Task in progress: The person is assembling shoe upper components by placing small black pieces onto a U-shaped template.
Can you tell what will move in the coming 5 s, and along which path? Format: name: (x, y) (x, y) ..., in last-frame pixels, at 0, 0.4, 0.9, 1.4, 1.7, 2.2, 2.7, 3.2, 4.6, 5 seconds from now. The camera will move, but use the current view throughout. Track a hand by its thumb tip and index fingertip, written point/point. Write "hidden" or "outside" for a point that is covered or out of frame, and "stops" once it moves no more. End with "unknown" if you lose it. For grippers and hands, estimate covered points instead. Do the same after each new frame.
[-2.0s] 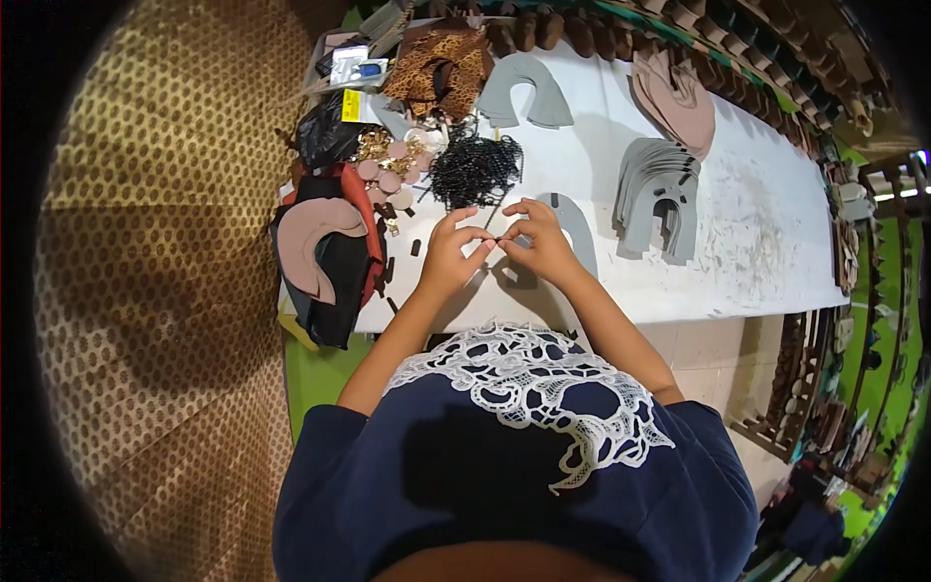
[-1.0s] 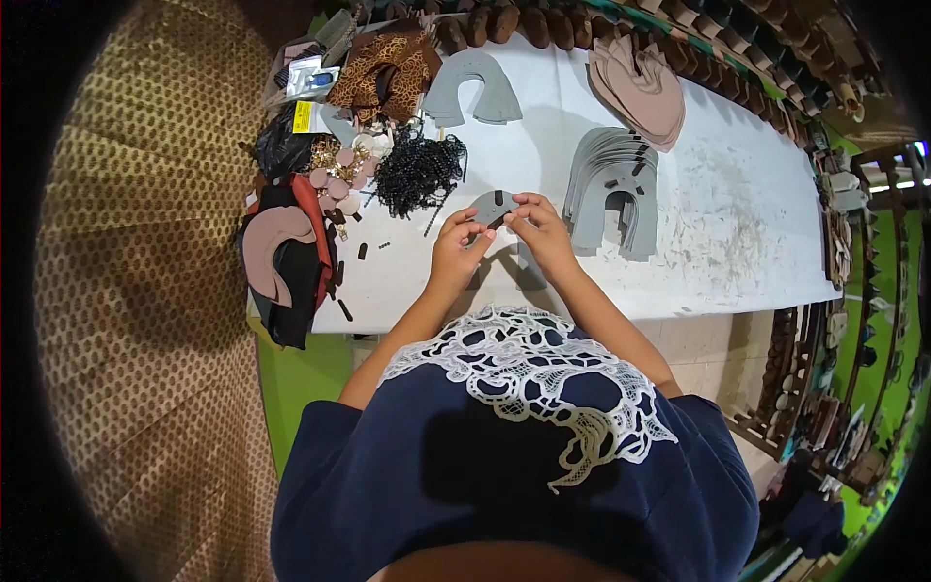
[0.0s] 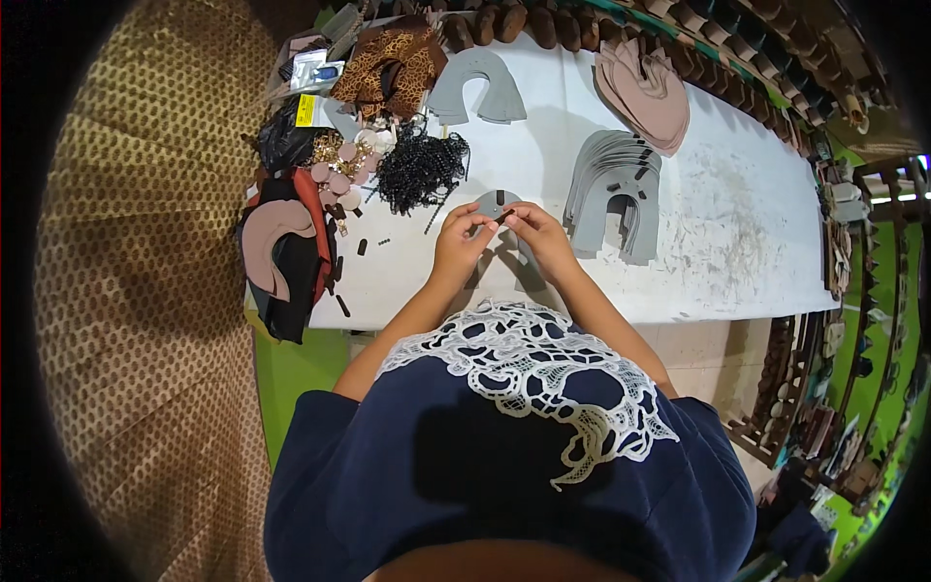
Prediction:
gray U-shaped shoe upper: (492, 202) (492, 202) (502, 210) (502, 209) (504, 207) (515, 210) (522, 216) (526, 226) (523, 220) (521, 216)
small black strip: (503, 217) (524, 222) (518, 219) (517, 218) (515, 220) (520, 217) hidden hidden (520, 223) (520, 222)
left hand: (494, 227)/(492, 221) (492, 229)/(488, 214) (496, 227)/(487, 193) (497, 227)/(487, 190) (497, 221)/(489, 198) (504, 222)/(500, 213) (509, 225)/(501, 217) (516, 240)/(509, 226) (502, 212)/(498, 210) (514, 204)/(499, 203)
right hand: (510, 218)/(506, 215) (529, 225)/(532, 222) (524, 219)/(529, 219) (524, 221)/(528, 217) (522, 222)/(522, 217) (516, 234)/(518, 224) (520, 245)/(519, 224) (524, 258)/(531, 239) (520, 258)/(525, 233) (520, 259)/(524, 232)

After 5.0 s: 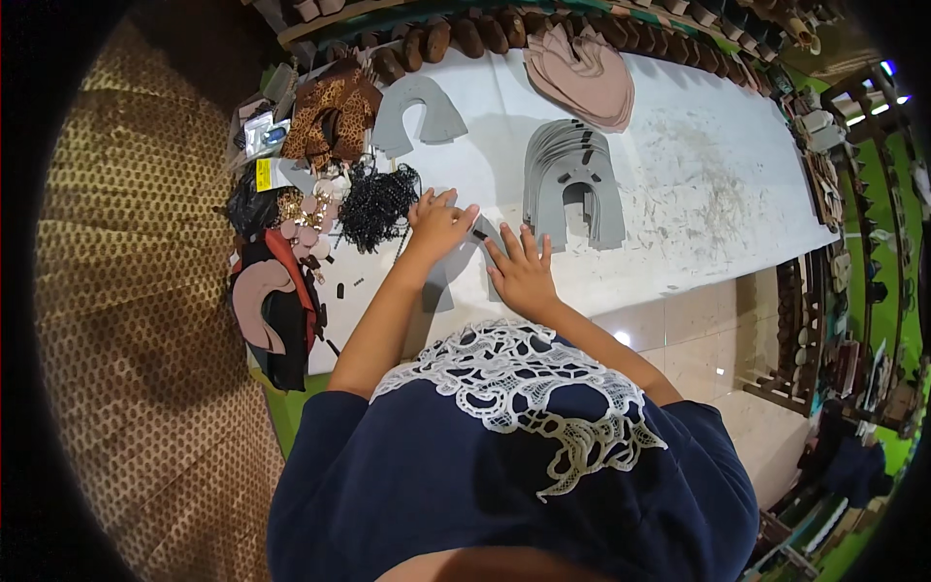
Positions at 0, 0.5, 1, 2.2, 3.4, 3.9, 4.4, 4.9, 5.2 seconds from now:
left hand: (474, 217)/(462, 219) (474, 234)/(460, 222) (473, 232)/(462, 225) (476, 230)/(466, 224) (476, 261)/(474, 225) (465, 288)/(455, 249) (385, 309)/(367, 284) (380, 319)/(364, 296) (379, 316)/(365, 294)
right hand: (492, 270)/(489, 242) (493, 267)/(490, 239) (493, 268)/(491, 239) (498, 268)/(492, 241) (499, 266)/(491, 236) (483, 257)/(491, 231) (385, 283)/(378, 270) (335, 257)/(333, 248) (338, 250)/(337, 244)

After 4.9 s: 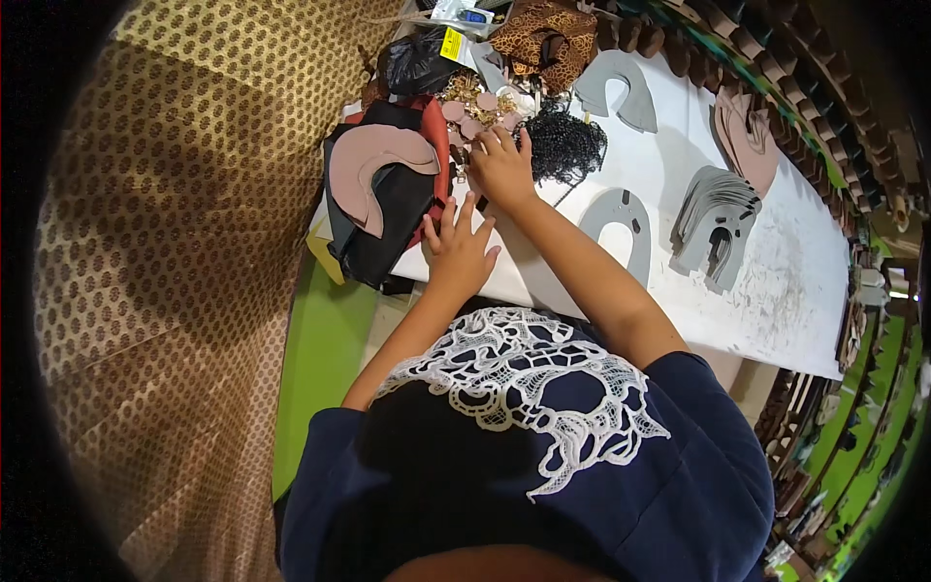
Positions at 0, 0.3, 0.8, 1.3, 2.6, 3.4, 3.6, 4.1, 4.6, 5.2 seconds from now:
gray U-shaped shoe upper: (621, 210) (621, 210) (621, 210) (621, 210) (621, 210) (621, 210) (621, 210) (615, 208) (607, 204) (601, 202)
small black strip: hidden (482, 165) (518, 192) (528, 212) (548, 210) (597, 212) (595, 211) (599, 212) (593, 213) (585, 214)
left hand: (494, 251)/(491, 221) (498, 248)/(496, 219) (513, 199)/(506, 188) (461, 156)/(463, 142) (543, 212)/(541, 206) (592, 216)/(586, 213) (592, 213)/(587, 210) (593, 215)/(596, 213) (589, 227)/(596, 214) (590, 239)/(592, 214)
right hand: (474, 167)/(475, 158) (484, 162)/(484, 156) (529, 199)/(530, 197) (533, 213)/(532, 209) (553, 214)/(556, 212) (623, 236)/(626, 226) (621, 229)/(629, 212) (616, 207)/(627, 198) (600, 216)/(609, 207) (601, 201)/(600, 203)

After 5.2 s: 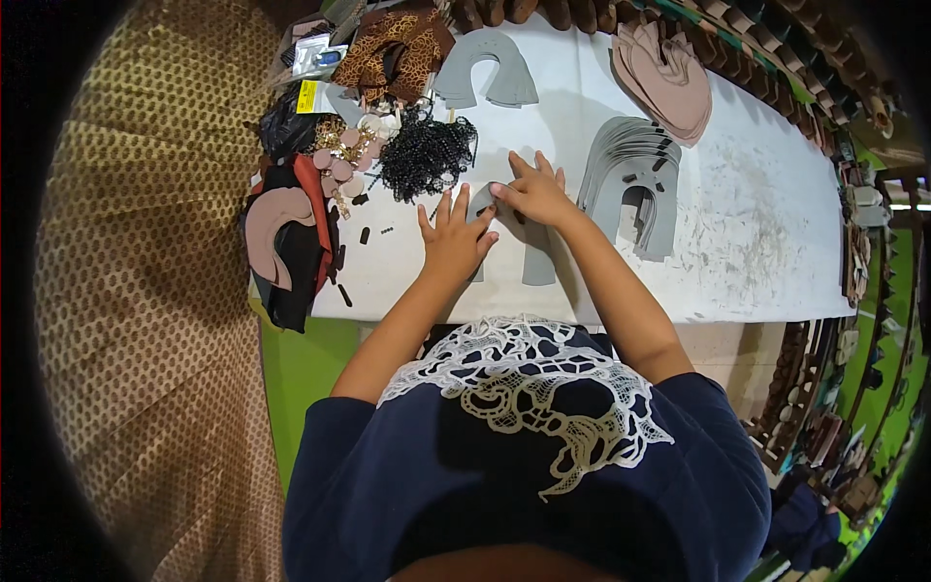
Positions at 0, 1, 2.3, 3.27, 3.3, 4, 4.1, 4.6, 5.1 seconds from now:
right hand: (494, 195)/(502, 195) (502, 203)/(502, 199) (491, 201)/(513, 198) (534, 240)/(537, 216) (534, 240)/(537, 216) (529, 241)/(533, 215) stops

